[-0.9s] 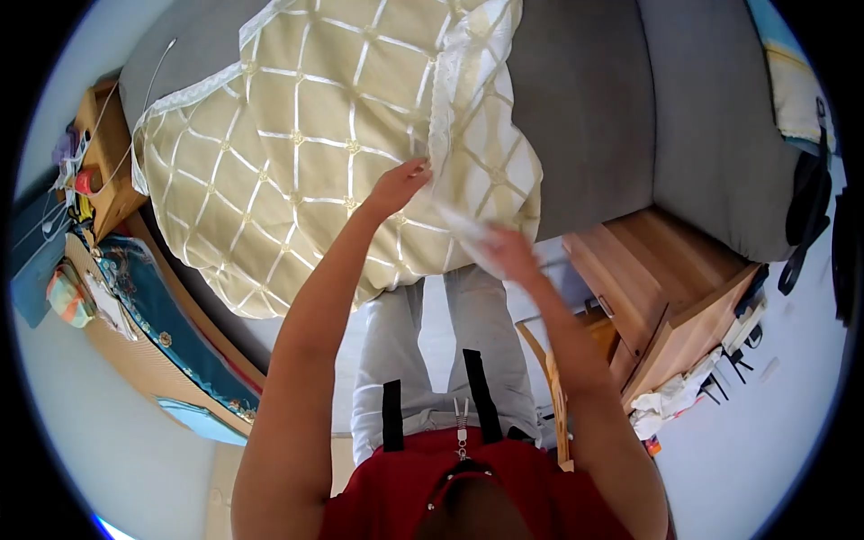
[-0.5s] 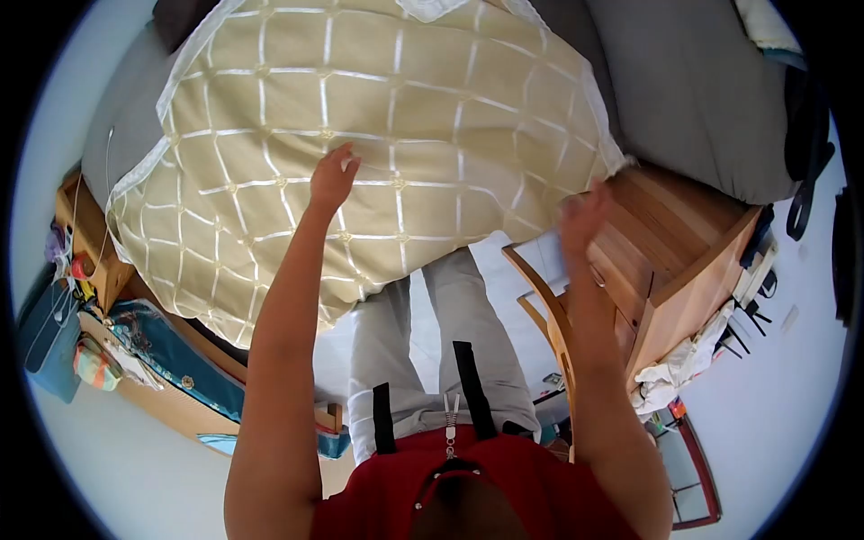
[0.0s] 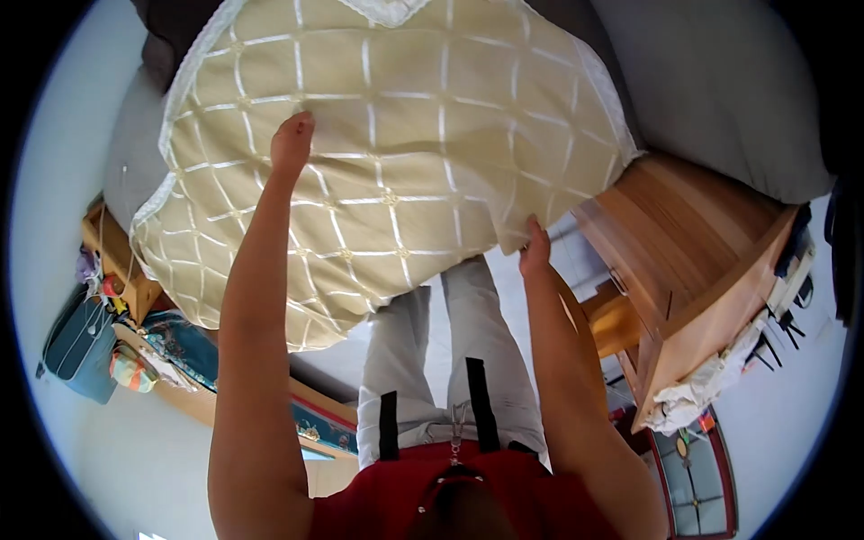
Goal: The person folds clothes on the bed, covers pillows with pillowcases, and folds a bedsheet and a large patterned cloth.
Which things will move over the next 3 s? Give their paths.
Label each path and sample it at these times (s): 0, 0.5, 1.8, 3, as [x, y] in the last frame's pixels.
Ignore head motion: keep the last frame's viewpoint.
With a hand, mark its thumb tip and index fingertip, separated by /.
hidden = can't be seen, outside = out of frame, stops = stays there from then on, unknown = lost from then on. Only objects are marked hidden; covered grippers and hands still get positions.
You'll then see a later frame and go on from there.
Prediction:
cream-gold lattice-patterned cloth with white lace trim: [385, 162] [374, 159] [306, 286] [245, 453]
left hand: [311, 121]/[308, 115] [301, 90]/[295, 83] [99, 282]/[100, 266] [144, 432]/[143, 427]
right hand: [532, 218]/[529, 213] [539, 257]/[521, 246] [520, 361]/[530, 340] [529, 429]/[534, 411]

